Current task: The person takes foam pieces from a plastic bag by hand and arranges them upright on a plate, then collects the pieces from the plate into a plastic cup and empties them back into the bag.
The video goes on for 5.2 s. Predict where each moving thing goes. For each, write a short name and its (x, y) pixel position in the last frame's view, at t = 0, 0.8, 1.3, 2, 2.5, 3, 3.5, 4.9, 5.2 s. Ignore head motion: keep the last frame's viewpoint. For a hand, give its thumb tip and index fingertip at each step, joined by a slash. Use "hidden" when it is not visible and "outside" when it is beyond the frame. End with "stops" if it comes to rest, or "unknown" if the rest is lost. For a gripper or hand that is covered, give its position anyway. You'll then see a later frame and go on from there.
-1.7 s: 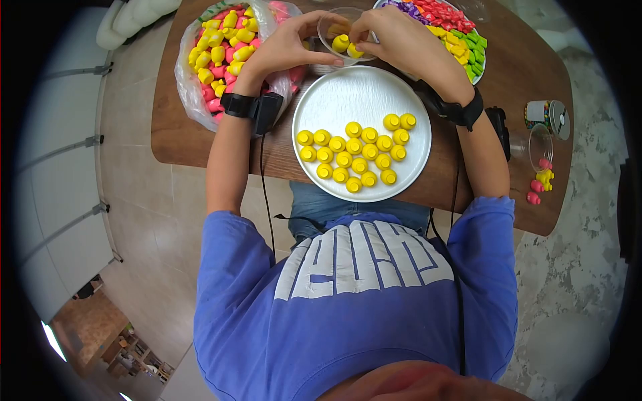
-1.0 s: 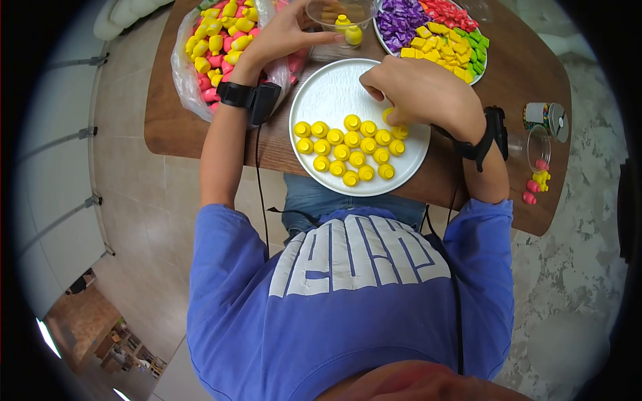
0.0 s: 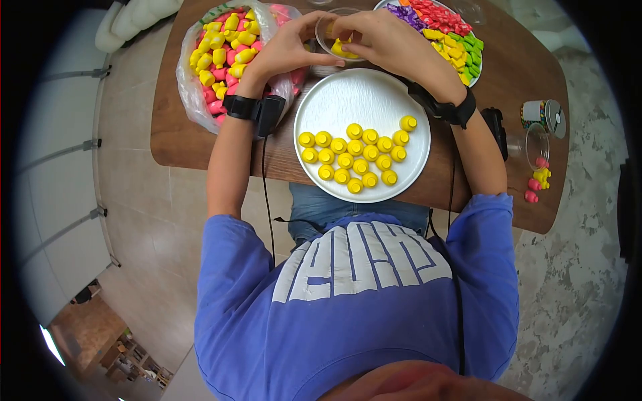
yellow foam piece: (357, 62) (349, 41) (345, 46) (350, 44) (349, 44) (351, 45) (350, 43) (348, 41) (344, 43)
right hand: (342, 47)/(340, 35) (345, 53)/(344, 38) (341, 55)/(343, 47) (353, 35)/(347, 25) (362, 48)/(357, 41) (361, 47)/(350, 34) (363, 42)/(356, 37) (372, 57)/(366, 47) (411, 134)/(410, 123)

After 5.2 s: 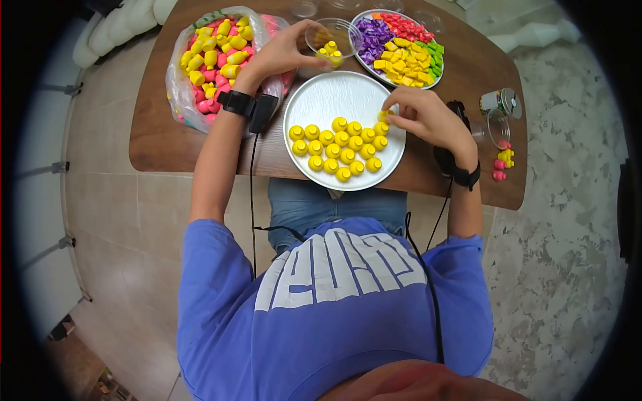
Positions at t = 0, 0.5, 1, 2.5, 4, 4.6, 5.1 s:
yellow foam piece: (384, 116) (386, 84) (337, 44) hidden hidden (340, 40) (339, 40)
yellow foam piece: (311, 131) (311, 131) (311, 131) (310, 125) (328, 49) stops
yellow foam piece: (339, 124) (339, 124) (339, 124) (339, 124) (339, 124) (339, 124) (331, 109)
right hand: (393, 121)/(391, 112) (395, 82)/(394, 73) (335, 34)/(338, 25) (319, 111)/(316, 108) (336, 47)/(326, 37) (345, 120)/(342, 108) (337, 103)/(339, 97)

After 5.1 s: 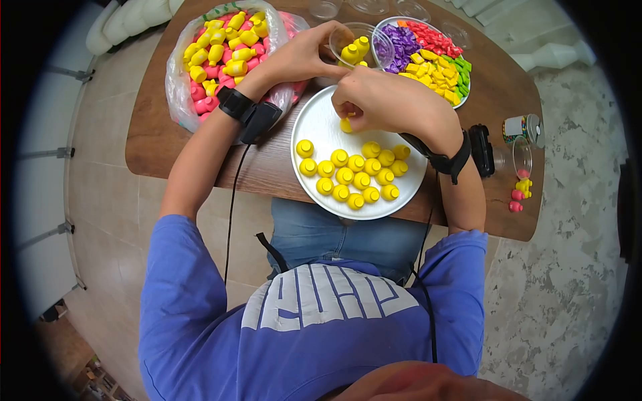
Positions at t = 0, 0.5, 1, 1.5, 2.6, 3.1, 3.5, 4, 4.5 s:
clear plastic cup: (361, 48) (358, 50) (357, 49) (357, 50) (355, 50) (356, 50) (359, 52) (356, 58) (361, 67)
black handheld device: (481, 150) hidden hidden hidden hidden hidden (490, 142) (476, 202) (390, 277)
yellow foam piece: (347, 124) (373, 51) (364, 59) (366, 59) (365, 59) (365, 57) (366, 58) (368, 60) hidden
left hand: (350, 72)/(352, 38) (353, 76)/(352, 40) (351, 76)/(353, 41) (353, 77)/(352, 40) (352, 78)/(360, 39) (353, 77)/(361, 40) (353, 76)/(358, 39) (358, 79)/(363, 45) (365, 87)/(375, 52)
right hand: (355, 119)/(357, 112) (389, 49)/(380, 36) (371, 55)/(371, 44) (378, 47)/(374, 36) (386, 59)/(372, 41) (391, 63)/(377, 42) (470, 123)/(480, 108) (464, 189)/(472, 182) (383, 275)/(387, 268)

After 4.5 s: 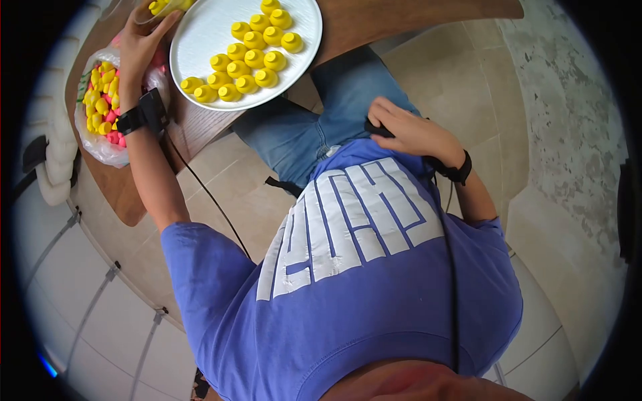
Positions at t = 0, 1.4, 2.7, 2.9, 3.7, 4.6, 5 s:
clear plastic cup: (164, 8) (165, 16) hidden hidden (74, 133) (104, 70) (148, 13)
black handheld device: (379, 127) (418, 129) (411, 112) (410, 113) hidden hidden hidden
left hand: (180, 11)/outside (170, 16)/outside (103, 29)/(88, 21) (90, 63)/(74, 58) (85, 139)/(59, 136) (131, 70)/(98, 73) (171, 17)/(135, 24)
right hand: (377, 131)/(375, 121) (415, 125)/(415, 119) (404, 126)/(405, 94) (403, 129)/(400, 90) (407, 100)/(397, 68) (379, 26)/(382, 20) outside

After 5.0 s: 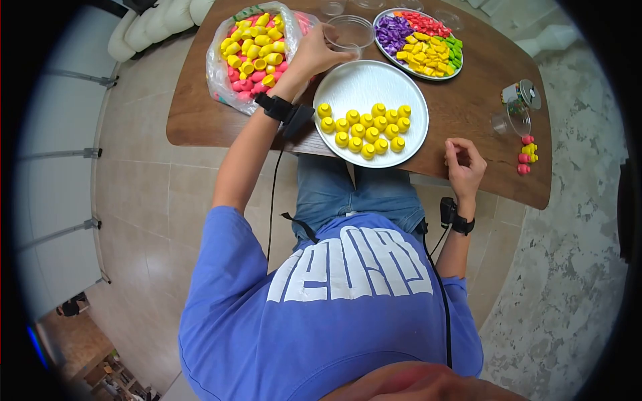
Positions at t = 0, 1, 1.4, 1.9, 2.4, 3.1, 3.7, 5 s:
yellow foam piece: (324, 110) (324, 104) (346, 61) (364, 39) (374, 30) stops
yellow foam piece: (352, 116) (352, 116) (352, 116) (352, 116) (352, 116) (352, 116) (352, 116) (339, 32)
left hand: (356, 57)/(331, 29) (324, 114)/(323, 98) (339, 73)/(339, 62) (355, 36)/(359, 32) (356, 26)/(356, 20) (378, 38)/(354, 42) (371, 29)/(359, 27) (336, 24)/(343, 19)

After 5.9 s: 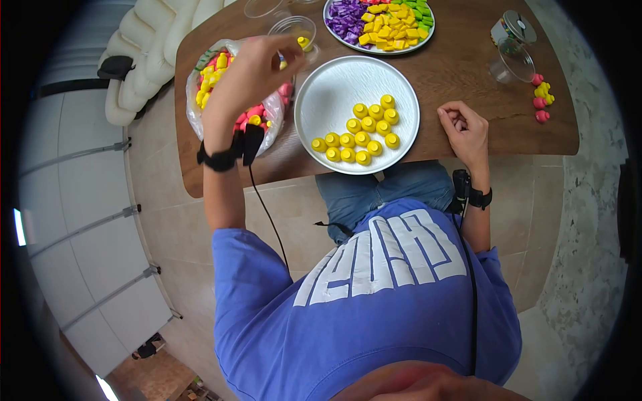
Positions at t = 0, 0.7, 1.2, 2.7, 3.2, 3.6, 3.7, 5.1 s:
yellow foam piece: (303, 42) (303, 42) (303, 42) (297, 45) (297, 41) (285, 46) (294, 45) (296, 55)
yellow foam piece: (319, 145) (300, 105) (294, 51) (304, 55) (309, 46) (297, 52) (306, 51) (306, 61)
left hand: (299, 66)/(299, 53) (292, 111)/(293, 99) (293, 39)/(294, 32) (296, 60)/(281, 16) (297, 46)/(265, 24) (300, 47)/(273, 21) (313, 57)/(280, 22) (322, 130)/(324, 121)

